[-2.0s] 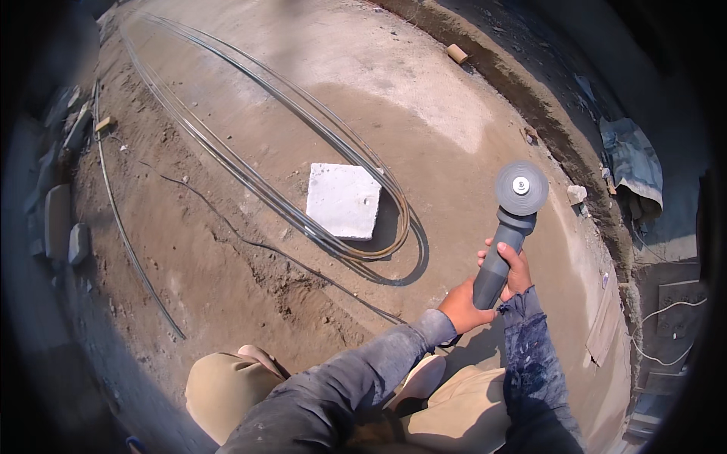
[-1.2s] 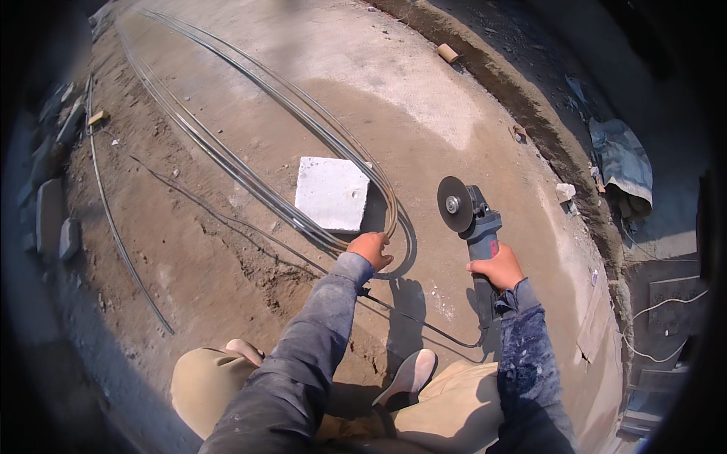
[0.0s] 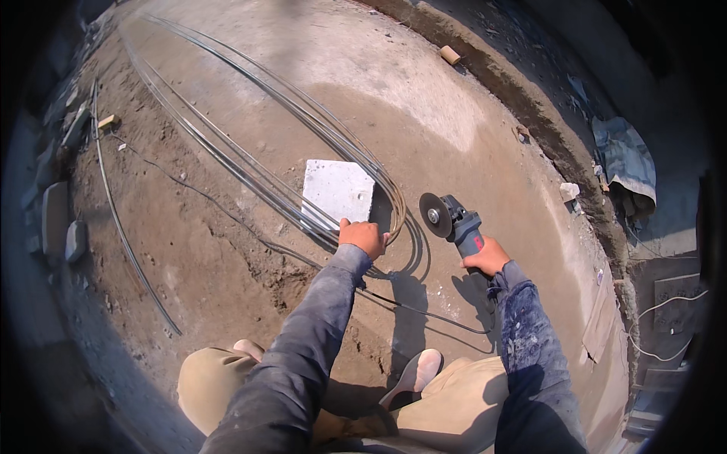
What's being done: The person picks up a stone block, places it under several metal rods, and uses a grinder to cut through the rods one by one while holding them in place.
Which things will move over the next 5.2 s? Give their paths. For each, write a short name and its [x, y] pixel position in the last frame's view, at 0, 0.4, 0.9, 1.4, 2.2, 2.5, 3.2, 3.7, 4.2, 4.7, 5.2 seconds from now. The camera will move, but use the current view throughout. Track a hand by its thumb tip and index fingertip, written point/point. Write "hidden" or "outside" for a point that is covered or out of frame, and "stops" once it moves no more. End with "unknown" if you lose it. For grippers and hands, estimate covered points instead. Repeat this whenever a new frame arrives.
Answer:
gray angle grinder: [462, 230] [450, 235] [449, 232] stops
left hand: [384, 237]/[371, 242] [388, 241]/[376, 247] [388, 241]/[377, 247] [388, 242]/[376, 248] [388, 242]/[376, 249] [388, 242]/[377, 249] [388, 242]/[376, 249] [387, 246]/[377, 249] [375, 251]/[376, 250] stops

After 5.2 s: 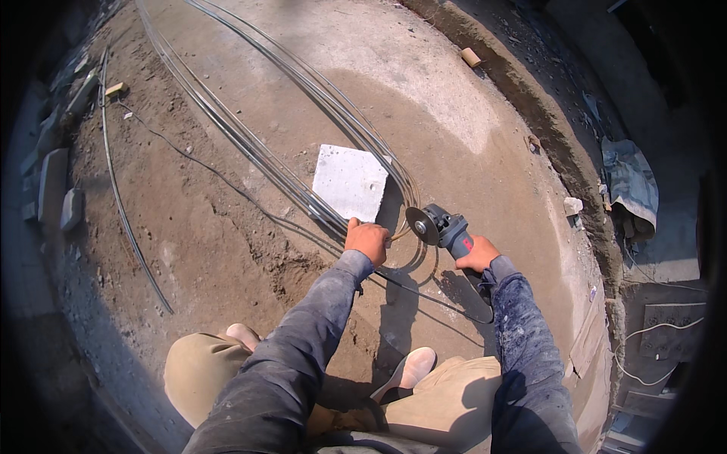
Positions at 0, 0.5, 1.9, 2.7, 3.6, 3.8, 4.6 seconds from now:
left hand: [378, 244]/[382, 245] [378, 244]/[382, 245] [381, 244]/[384, 244] [392, 247]/[384, 244] [397, 240]/[386, 242] stops

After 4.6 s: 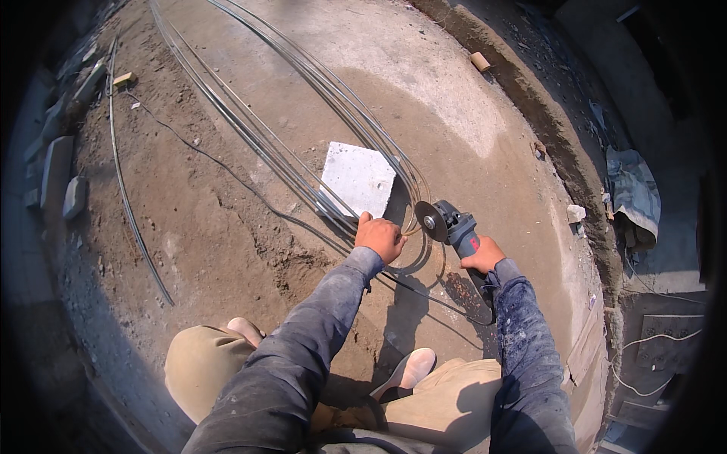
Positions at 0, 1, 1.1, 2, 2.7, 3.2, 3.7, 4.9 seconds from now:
gray angle grinder: [460, 232] [460, 231] [461, 232] [462, 229] [465, 232] [468, 233] [468, 233] [477, 229]

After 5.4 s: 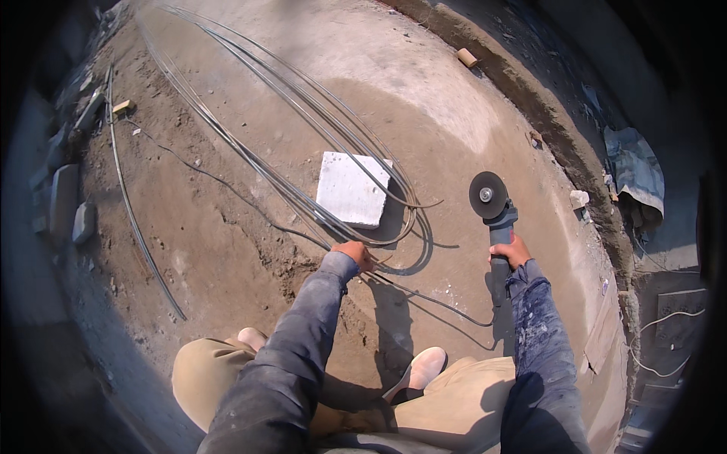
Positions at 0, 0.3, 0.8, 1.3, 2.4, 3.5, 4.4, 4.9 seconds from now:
gray angle grinder: [498, 221] [498, 230] [506, 235] [504, 235] [488, 231] [473, 227] [464, 225] [461, 227]
long curved steel rod: [250, 162] [241, 154] [222, 177] stops
long steel rod with hooked end: [311, 125] [311, 125] [311, 125] [323, 125] [356, 94] stops
left hand: [374, 267]/[367, 263] [364, 276]/[356, 267] [326, 303]/[320, 296] [392, 195]/[385, 194] [395, 240]/[389, 238] [397, 240]/[391, 239] [401, 236]/[395, 237] [403, 236]/[395, 238]
right hand: [492, 248]/[495, 242] [494, 257]/[498, 251] [499, 261]/[502, 256] [497, 261]/[500, 256] [485, 261]/[490, 254] [475, 260]/[482, 245] [470, 260]/[478, 243] [468, 260]/[474, 244]

